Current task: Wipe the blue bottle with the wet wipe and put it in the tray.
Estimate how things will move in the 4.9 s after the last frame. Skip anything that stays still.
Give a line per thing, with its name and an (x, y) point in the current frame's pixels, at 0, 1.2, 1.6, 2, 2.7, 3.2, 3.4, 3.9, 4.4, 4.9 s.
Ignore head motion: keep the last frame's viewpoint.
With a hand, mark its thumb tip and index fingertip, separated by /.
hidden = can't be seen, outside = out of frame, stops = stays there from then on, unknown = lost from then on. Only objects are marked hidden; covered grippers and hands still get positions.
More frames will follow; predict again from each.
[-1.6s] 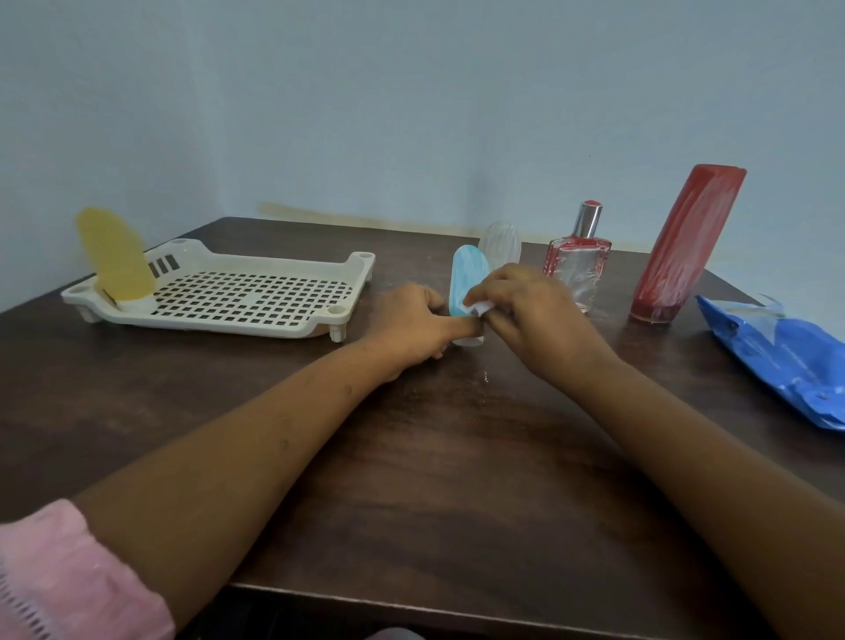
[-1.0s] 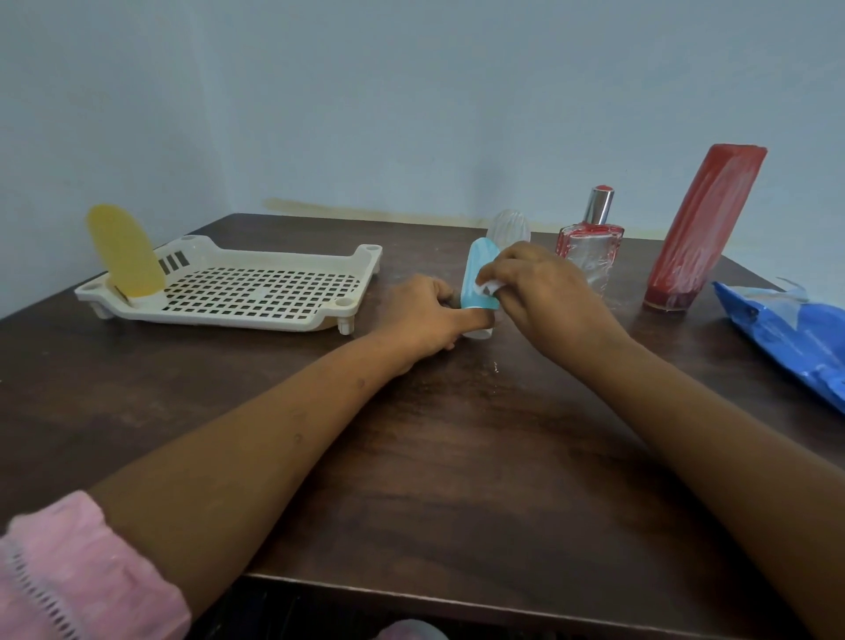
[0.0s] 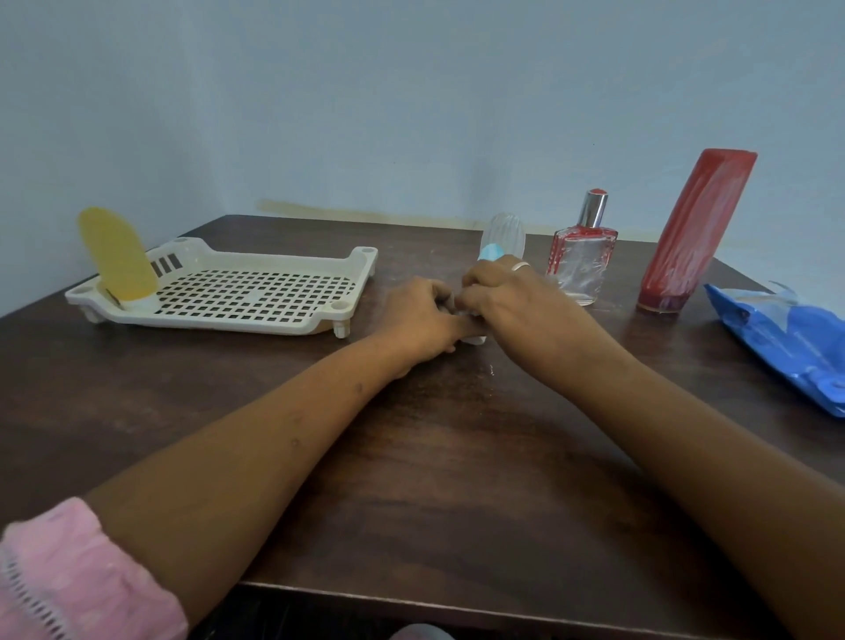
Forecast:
blue squeeze bottle with white cap: (488, 256) (479, 277) (472, 276) (473, 273) (474, 271) (477, 272) (480, 273) (478, 276) (481, 278) (485, 280)
white wet wipe: hidden (486, 297) (487, 284) (492, 283) (499, 276) (505, 275) (509, 268) (505, 279) (506, 276) (509, 272)
left hand: (488, 327)/(466, 319) (489, 317)/(476, 309) (486, 312)/(478, 307) (483, 309)/(481, 308) (483, 305)/(481, 303) (486, 305)/(482, 303) (488, 306)/(482, 304) (485, 307)/(479, 305) (489, 314)/(480, 307) (492, 315)/(480, 306)
right hand: (484, 315)/(457, 307) (501, 298)/(479, 295) (498, 287)/(478, 282) (503, 284)/(484, 279) (503, 274)/(486, 270) (507, 274)/(493, 268) (511, 266)/(495, 261) (505, 277)/(489, 271) (507, 274)/(492, 266) (510, 271)/(493, 264)

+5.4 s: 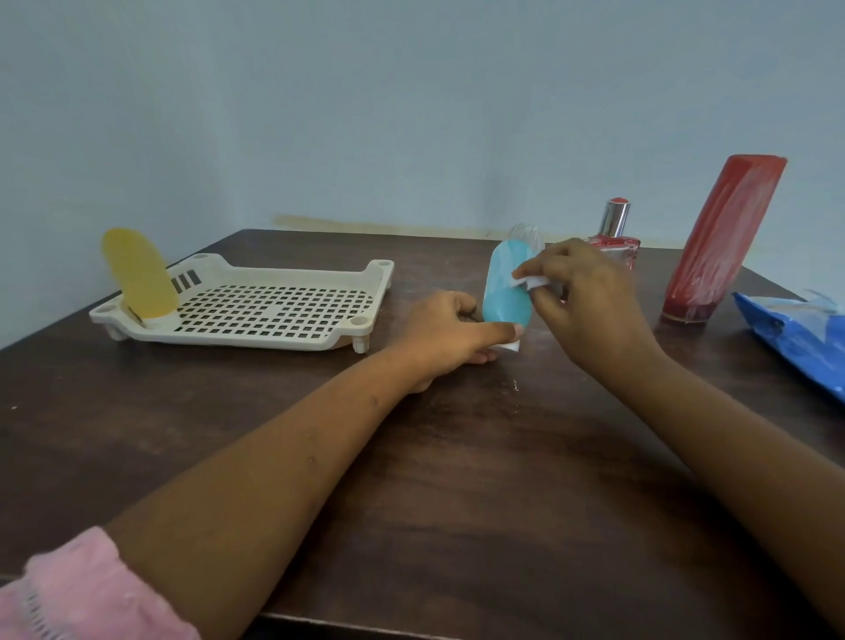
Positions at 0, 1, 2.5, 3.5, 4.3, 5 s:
blue squeeze bottle with white cap: (507, 292) (503, 284) (510, 275) (529, 281) (532, 292) (526, 304)
white wet wipe: (531, 281) (503, 306) hidden (589, 256) (594, 255) (589, 266)
left hand: (520, 328)/(500, 319) (525, 331)/(495, 329) (528, 318)/(507, 312) (530, 315)/(541, 313) (529, 327)/(534, 322) (527, 350)/(530, 332)
right hand: (533, 283)/(516, 273) (505, 308)/(494, 297) (522, 300)/(511, 290) (566, 251)/(560, 240) (573, 248)/(568, 240) (565, 258)/(558, 250)

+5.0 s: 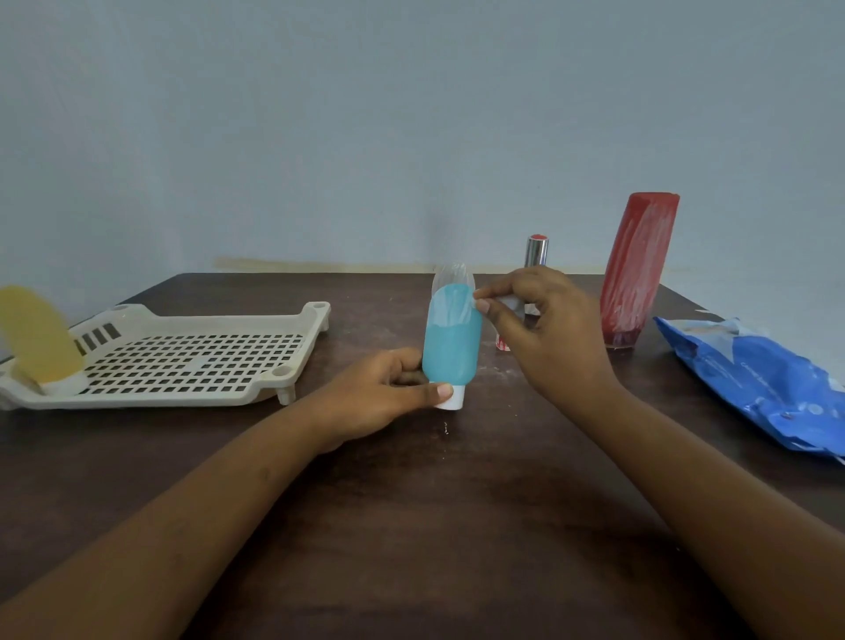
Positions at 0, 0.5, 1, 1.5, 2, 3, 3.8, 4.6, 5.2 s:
blue squeeze bottle with white cap: (453, 343) (455, 345) (463, 348) (456, 345) (455, 346) (460, 348) (469, 348) (465, 352) (464, 360)
left hand: (454, 390)/(461, 370) (458, 396)/(456, 378) (462, 394)/(457, 378) (465, 390)/(462, 377) (466, 389)/(461, 380) (470, 393)/(464, 378) (476, 388)/(463, 377) (478, 379)/(461, 370) (484, 380)/(455, 376)
right hand: (484, 297)/(479, 289) (481, 301)/(476, 295) (493, 296)/(485, 289) (478, 312)/(471, 302) (470, 318)/(461, 313) (477, 296)/(468, 291) (491, 289)/(484, 281) (468, 319)/(461, 314) (473, 343)/(461, 327)

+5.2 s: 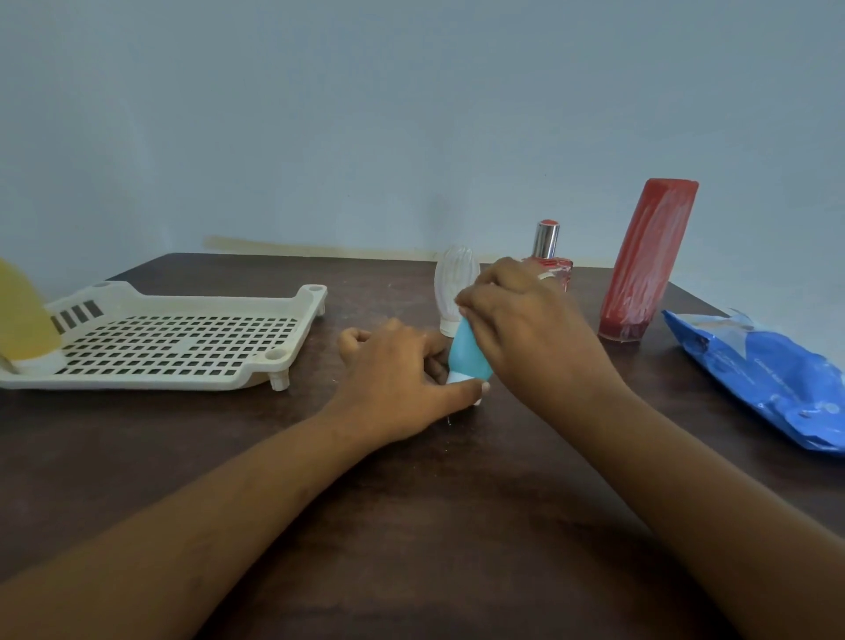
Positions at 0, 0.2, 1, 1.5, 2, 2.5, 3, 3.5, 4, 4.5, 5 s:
blue squeeze bottle with white cap: (469, 348) (457, 357) (478, 343) (462, 340) (466, 336) (422, 283) (413, 267) (378, 254) (376, 257) (374, 255) (412, 246)
white wet wipe: hidden hidden hidden hidden (509, 305) (464, 325) (472, 306) (435, 313) (452, 312) (460, 315) (472, 318)
left hand: (490, 369)/(458, 365) (488, 374)/(447, 380) (492, 369)/(463, 365) (488, 370)/(465, 372) (478, 374)/(464, 370) (436, 316)/(439, 327) (447, 314)/(438, 291) (423, 283)/(413, 277) (424, 283)/(420, 276) (430, 282)/(420, 265) (460, 298)/(454, 268)
right hand: (478, 330)/(467, 313) (473, 352)/(460, 345) (484, 281)/(476, 276) (461, 347)/(449, 340) (486, 304)/(481, 292) (450, 325)/(441, 310) (464, 299)/(458, 275) (440, 304)/(424, 272) (426, 317)/(430, 284) (445, 311)/(440, 286) (479, 287)/(448, 278)

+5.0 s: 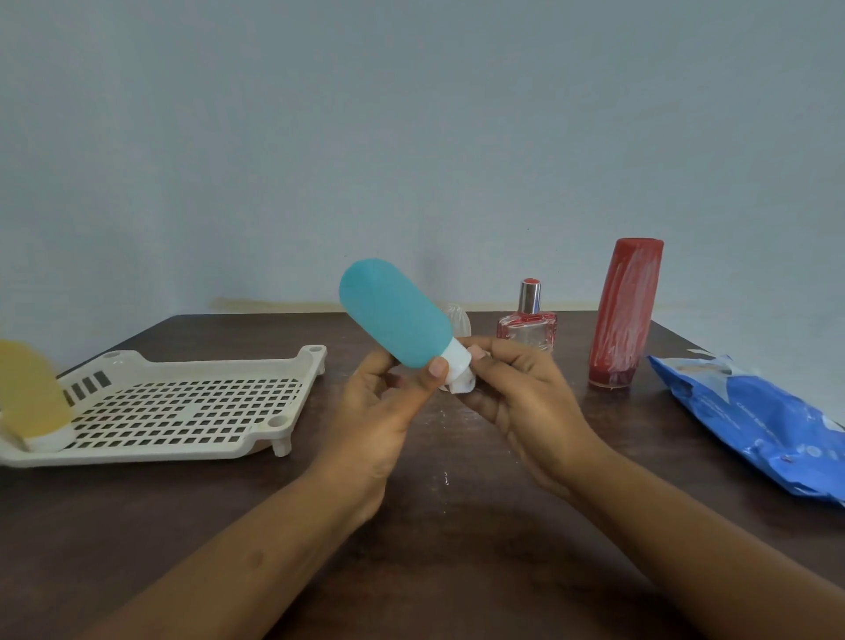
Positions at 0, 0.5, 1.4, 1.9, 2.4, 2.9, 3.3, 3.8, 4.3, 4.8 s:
blue squeeze bottle with white cap: (403, 319) (404, 323) (400, 336) (405, 331) (388, 338) (398, 352) (419, 359) (450, 346) (440, 339) (415, 345)
white wet wipe: (462, 380) (463, 387) (470, 384) (461, 387) (471, 381) (449, 382) (462, 394) (486, 382) (484, 377) (470, 377)
left hand: (448, 368)/(442, 335) (449, 377)/(447, 342) (446, 384)/(423, 343) (443, 388)/(423, 343) (435, 376)/(408, 349) (432, 386)/(387, 385) (439, 395)/(385, 404) (458, 395)/(422, 380) (455, 396)/(399, 334) (449, 397)/(430, 368)
right hand: (467, 350)/(438, 343) (461, 354)/(426, 357) (444, 371)/(446, 368) (443, 375)/(429, 369) (465, 368)/(456, 367) (435, 397)/(429, 359) (428, 398)/(421, 377) (449, 382)/(437, 370) (453, 380)/(456, 361) (476, 358)/(455, 357)

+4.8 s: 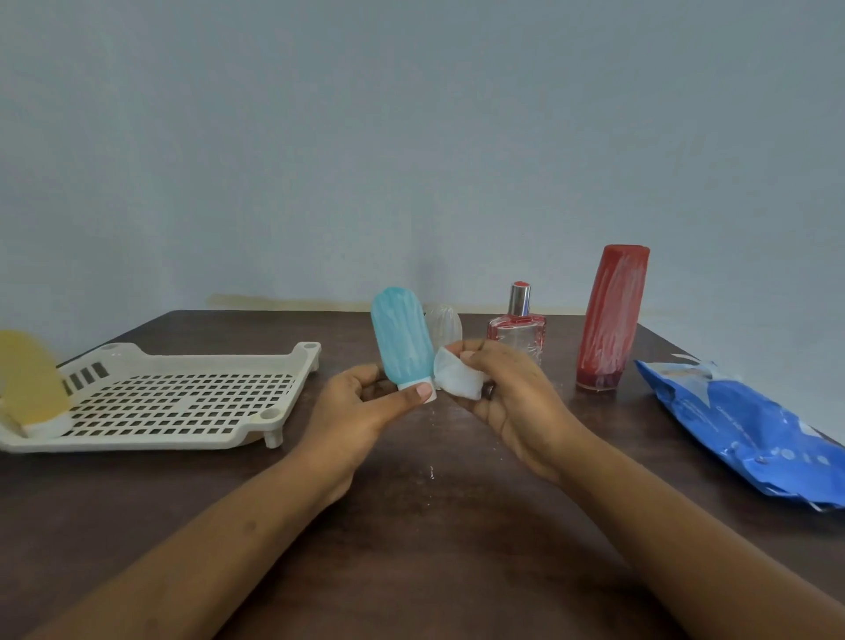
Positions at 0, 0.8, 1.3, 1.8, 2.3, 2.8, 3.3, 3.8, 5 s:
blue squeeze bottle with white cap: (405, 343) (408, 341) (412, 344) (412, 345) (414, 340) (415, 344) (413, 346) (414, 350) (418, 374)
white wet wipe: (458, 375) (461, 368) (458, 363) (459, 365) (466, 356) (471, 363) (462, 366) (458, 374) (450, 380)
left hand: (435, 393)/(419, 366) (430, 388)/(424, 366) (431, 390)/(432, 372) (432, 386)/(431, 370) (437, 384)/(433, 364) (434, 386)/(435, 372) (436, 387)/(432, 374) (440, 398)/(416, 380) (448, 414)/(409, 403)
right hand: (464, 356)/(444, 356) (439, 363)/(440, 348) (440, 361)/(438, 344) (447, 362)/(432, 352) (448, 357)/(450, 333) (448, 356)/(444, 341) (437, 363)/(437, 352) (431, 372)/(433, 362) (422, 382)/(424, 372)

